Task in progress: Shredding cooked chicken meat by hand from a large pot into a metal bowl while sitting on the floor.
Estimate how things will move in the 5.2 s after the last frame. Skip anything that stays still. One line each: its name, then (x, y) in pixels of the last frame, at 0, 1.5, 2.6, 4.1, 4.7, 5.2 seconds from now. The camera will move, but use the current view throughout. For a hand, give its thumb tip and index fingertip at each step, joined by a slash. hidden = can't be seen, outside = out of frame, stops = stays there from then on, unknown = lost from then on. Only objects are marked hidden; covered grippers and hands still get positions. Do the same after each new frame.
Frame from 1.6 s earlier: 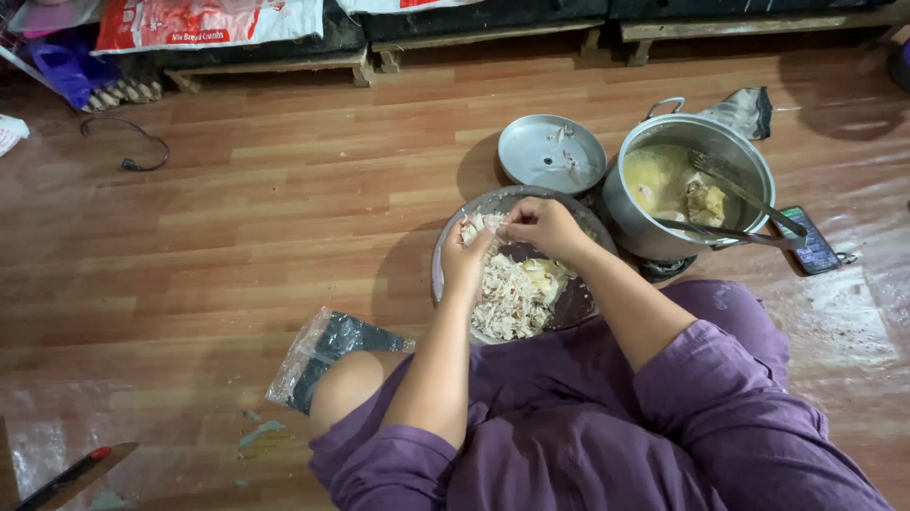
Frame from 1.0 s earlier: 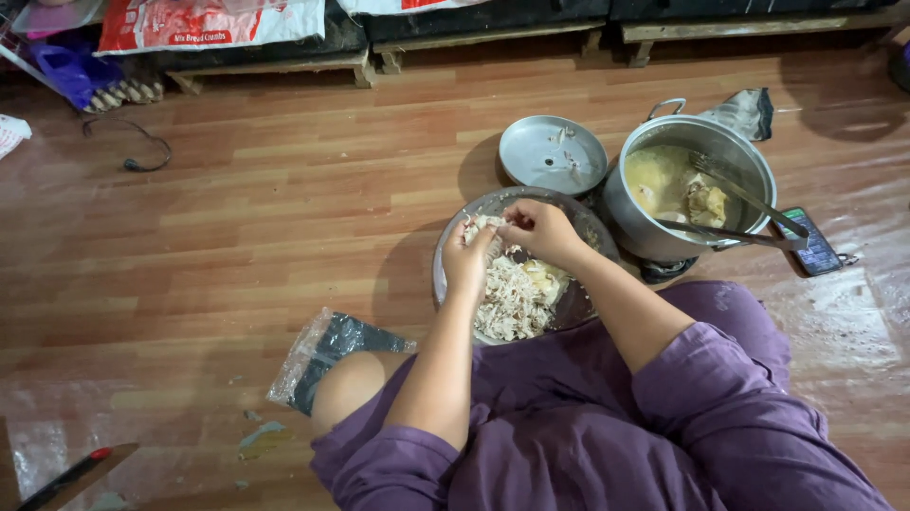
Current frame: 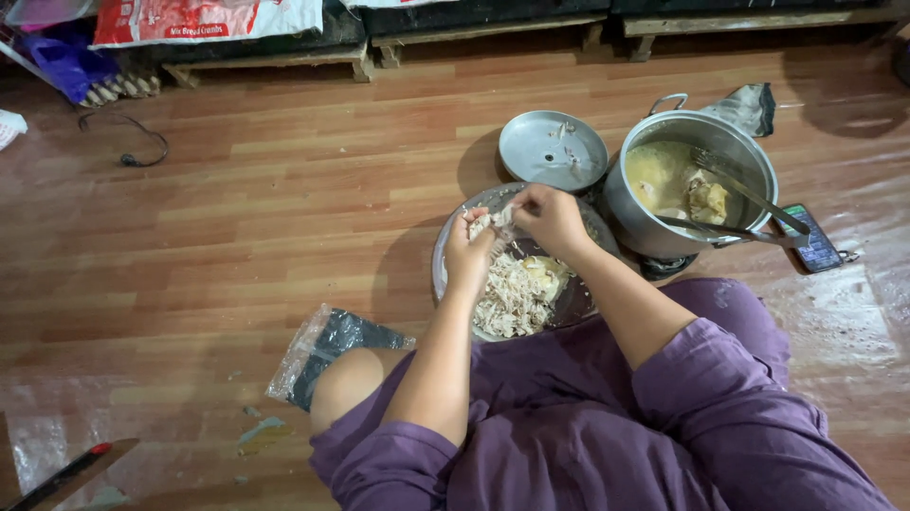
left hand: (499, 227)/(488, 211) (488, 222)/(467, 210) (484, 222)/(463, 214) (483, 229)/(477, 219) (495, 228)/(481, 211) (496, 221)/(487, 214)

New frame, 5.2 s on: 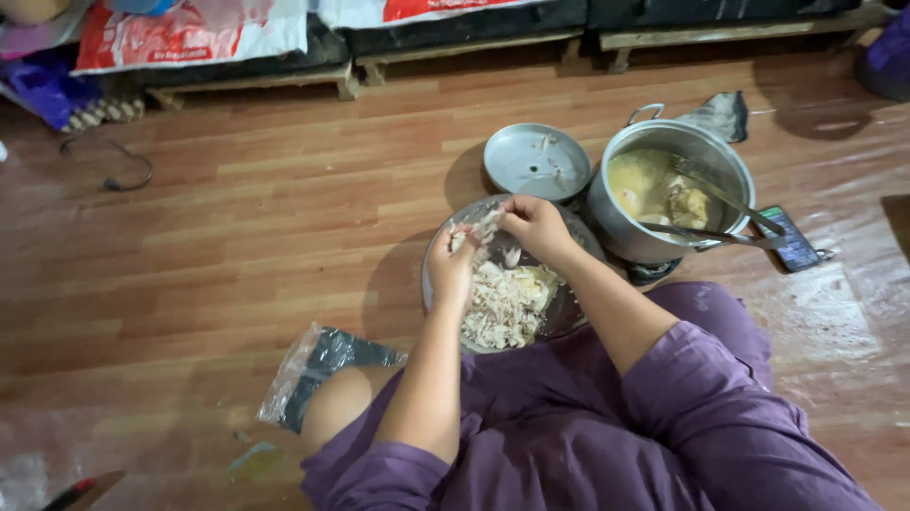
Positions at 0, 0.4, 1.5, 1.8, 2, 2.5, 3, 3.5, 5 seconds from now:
left hand: (481, 234)/(472, 228) (479, 232)/(460, 224) (465, 231)/(455, 227) (471, 225)/(476, 234) (484, 239)/(480, 240) (472, 239)/(466, 231) (462, 213)/(464, 205) (471, 247)/(465, 211) (464, 239)/(461, 219)
right hand: (499, 222)/(496, 220) (497, 228)/(497, 222) (496, 223)/(498, 219) (484, 261)/(486, 252) (481, 252)/(487, 243) (488, 228)/(484, 221) (482, 231)/(480, 212) (481, 257)/(480, 227) (489, 237)/(489, 230)

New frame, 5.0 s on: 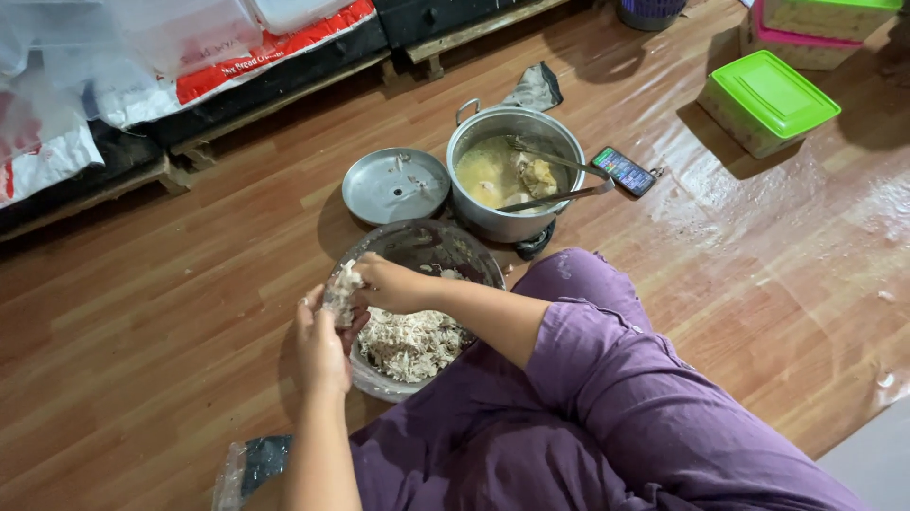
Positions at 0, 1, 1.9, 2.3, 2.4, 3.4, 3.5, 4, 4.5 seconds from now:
piece of cooked white chicken meat: (343, 288) (332, 295) (325, 298) (323, 296) (327, 301) (332, 285) (332, 290) (339, 291) (346, 292)
left hand: (328, 308)/(319, 288) (322, 304)/(313, 294) (346, 301)/(320, 290) (338, 295)/(322, 287) (328, 297)/(323, 294) (328, 299)/(319, 288) (330, 298)/(325, 288) (343, 298)/(332, 288) (337, 295)/(338, 294)
right hand: (354, 295)/(352, 287) (350, 289)/(354, 284) (343, 294)/(342, 286) (345, 286)/(340, 282) (345, 289)/(339, 284) (348, 267)/(346, 274) (347, 288)/(346, 286) (354, 290)/(354, 286) (357, 266)/(351, 263)

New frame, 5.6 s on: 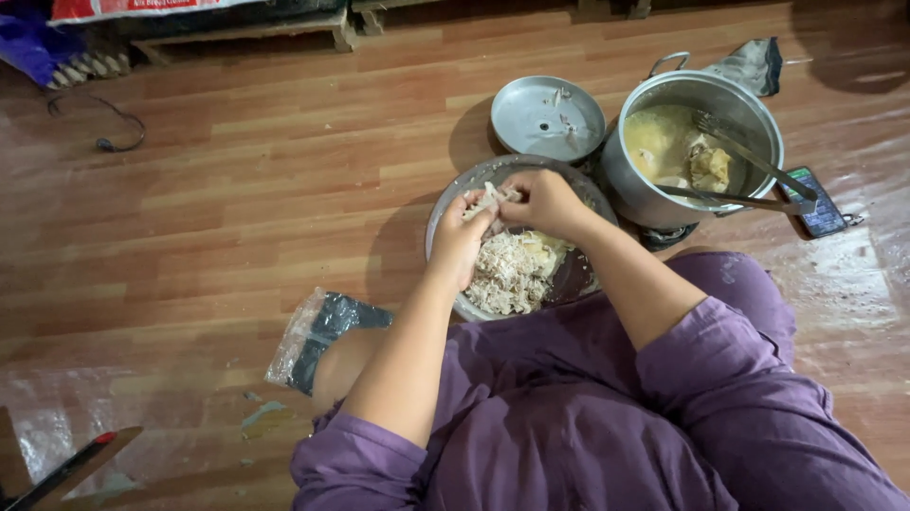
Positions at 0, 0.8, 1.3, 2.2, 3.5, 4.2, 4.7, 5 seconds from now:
left hand: (488, 206)/(478, 190) (498, 208)/(487, 188) (490, 209)/(468, 181) (489, 211)/(459, 169) (481, 208)/(461, 182) (475, 212)/(473, 187) (491, 197)/(486, 186) (487, 193)/(476, 179)
right hand: (497, 214)/(499, 201) (523, 178)/(512, 175) (499, 214)/(494, 195) (496, 208)/(502, 194) (494, 211)/(487, 194) (504, 190)/(498, 174) (498, 202)/(498, 190) (500, 196)/(498, 186)

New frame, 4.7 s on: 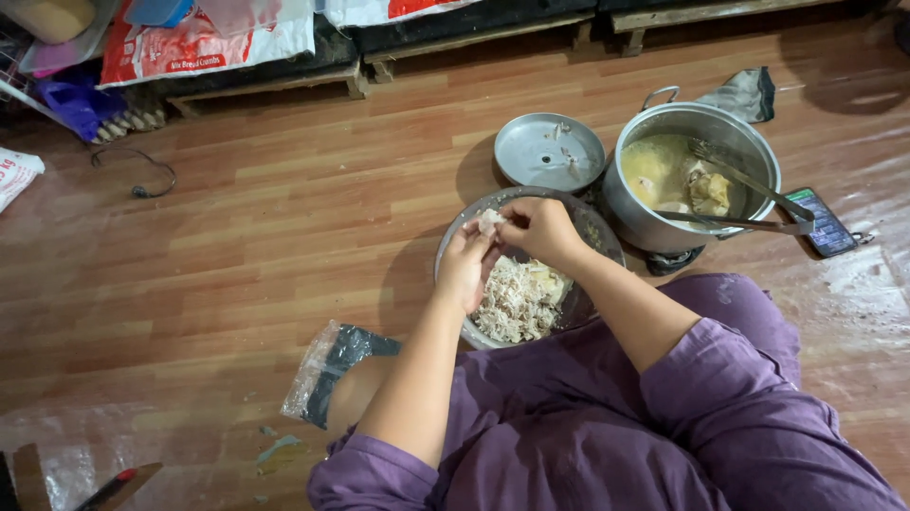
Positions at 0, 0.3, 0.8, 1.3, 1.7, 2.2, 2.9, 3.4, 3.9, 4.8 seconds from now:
left hand: (493, 228)/(488, 218) (489, 224)/(478, 211) (467, 223)/(470, 215) (483, 223)/(478, 221) (478, 221)/(474, 217) (489, 233)/(485, 221) (487, 229)/(484, 212) (480, 220)/(472, 211) (483, 219)/(472, 216) (485, 222)/(479, 219)
right hand: (500, 232)/(499, 221) (501, 227)/(499, 217) (496, 230)/(494, 216) (505, 221)/(501, 218) (500, 224)/(500, 216) (503, 222)/(503, 217) (496, 226)/(494, 212) (526, 203)/(518, 197) (514, 208)/(504, 199) (513, 214)/(511, 207)

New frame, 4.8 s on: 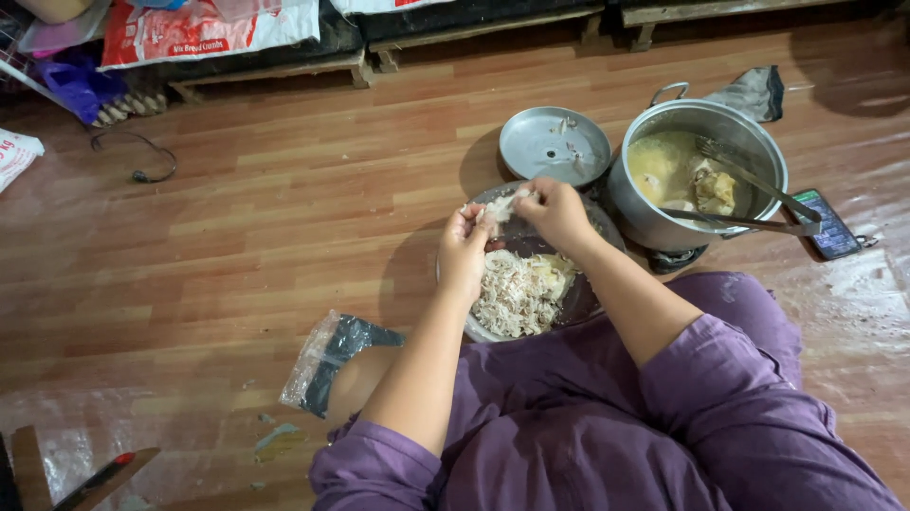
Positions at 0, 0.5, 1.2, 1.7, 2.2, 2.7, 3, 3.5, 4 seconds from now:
left hand: (491, 214)/(484, 210) (499, 216)/(490, 210) (491, 215)/(480, 209) (487, 220)/(478, 204) (495, 219)/(495, 216) (488, 218)/(493, 217) (489, 216)/(489, 215) (488, 223)/(489, 218) (485, 228)/(487, 231)
right hand: (519, 205)/(517, 199) (529, 190)/(526, 191) (521, 191)/(517, 186) (522, 201)/(520, 195) (506, 216)/(504, 205) (505, 222)/(504, 209) (489, 228)/(485, 214) (506, 211)/(499, 204) (554, 241)/(555, 238)

